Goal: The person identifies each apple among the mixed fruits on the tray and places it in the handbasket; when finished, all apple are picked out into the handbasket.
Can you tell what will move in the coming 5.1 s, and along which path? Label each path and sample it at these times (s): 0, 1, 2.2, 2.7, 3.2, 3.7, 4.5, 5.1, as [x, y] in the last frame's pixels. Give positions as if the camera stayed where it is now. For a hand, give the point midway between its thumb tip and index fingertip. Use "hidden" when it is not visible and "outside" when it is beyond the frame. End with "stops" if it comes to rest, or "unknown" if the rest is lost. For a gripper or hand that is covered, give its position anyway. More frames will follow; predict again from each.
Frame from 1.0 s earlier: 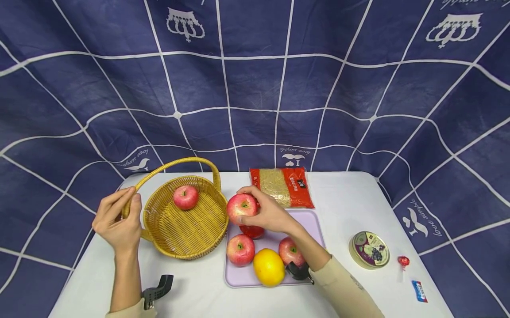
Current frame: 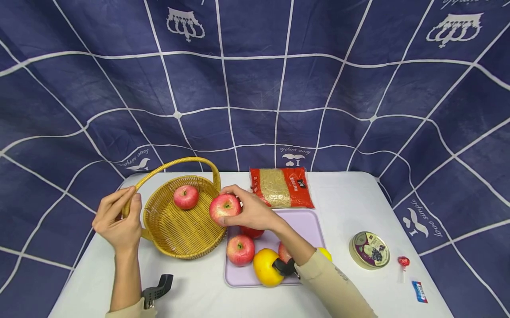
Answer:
pink-red apple: [225, 209] [203, 216] [196, 213] [192, 215] [193, 228] [189, 227] [181, 223] [171, 218]
right hand: [215, 210] [192, 219] [186, 214] [182, 217] [183, 232] [178, 230] [174, 224] [166, 216]

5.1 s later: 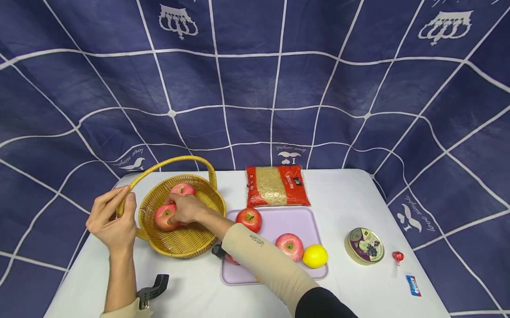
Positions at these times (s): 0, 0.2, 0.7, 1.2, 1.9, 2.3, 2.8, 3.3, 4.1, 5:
right hand: [161, 216] [159, 215] [156, 211] [155, 210] [155, 210] [153, 211] [156, 217] [173, 223] [230, 220] [278, 232]

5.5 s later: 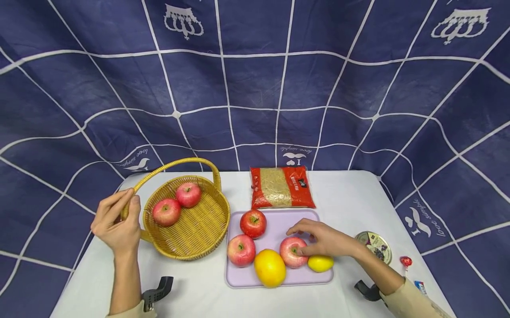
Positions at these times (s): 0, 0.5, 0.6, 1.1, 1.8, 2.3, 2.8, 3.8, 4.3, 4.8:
right hand: [290, 248] [289, 255] [288, 255] [287, 257] [286, 259] [285, 259] [284, 258] [283, 251] stops

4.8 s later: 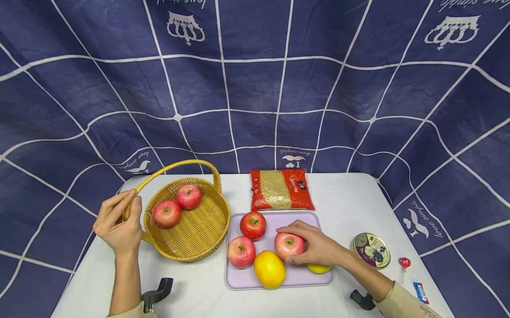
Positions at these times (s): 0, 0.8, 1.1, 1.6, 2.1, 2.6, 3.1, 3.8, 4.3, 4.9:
pink-red apple: [289, 246] [286, 245] [286, 244] [282, 240] [279, 240] [274, 238] [269, 234] [265, 227] [262, 227] [256, 227]
right hand: [280, 250] [277, 249] [276, 249] [272, 245] [269, 245] [264, 241] [259, 237] [254, 231] [252, 229] [246, 231]

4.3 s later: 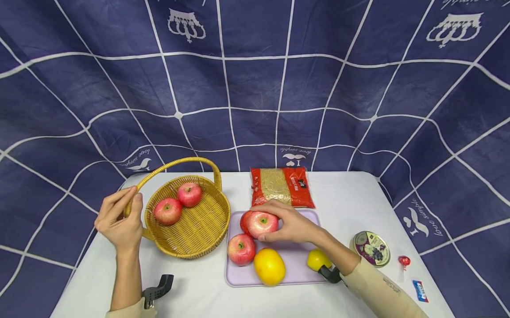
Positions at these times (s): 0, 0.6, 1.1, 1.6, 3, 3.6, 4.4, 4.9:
pink-red apple: [262, 224] [256, 225] [252, 224] [247, 223] [229, 220] [221, 219] [214, 215] [209, 216]
right hand: [252, 227] [246, 228] [242, 229] [238, 228] [216, 224] [209, 223] [202, 218] [198, 218]

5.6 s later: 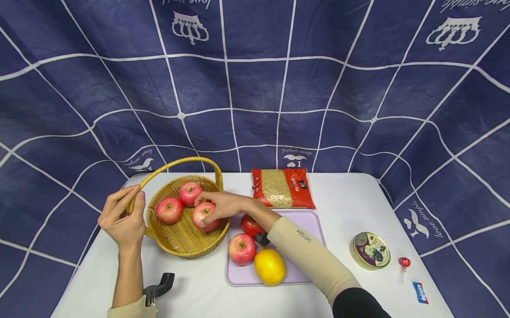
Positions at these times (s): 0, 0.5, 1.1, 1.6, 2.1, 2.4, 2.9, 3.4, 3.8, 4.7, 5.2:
pink-red apple: [206, 216] [202, 217] [197, 227] [190, 232] [188, 232] [187, 233] [179, 233] stops
right hand: [194, 218] [189, 219] [183, 233] [176, 236] [174, 234] [173, 233] [168, 231] [167, 231] [167, 231] [173, 226] [191, 229]

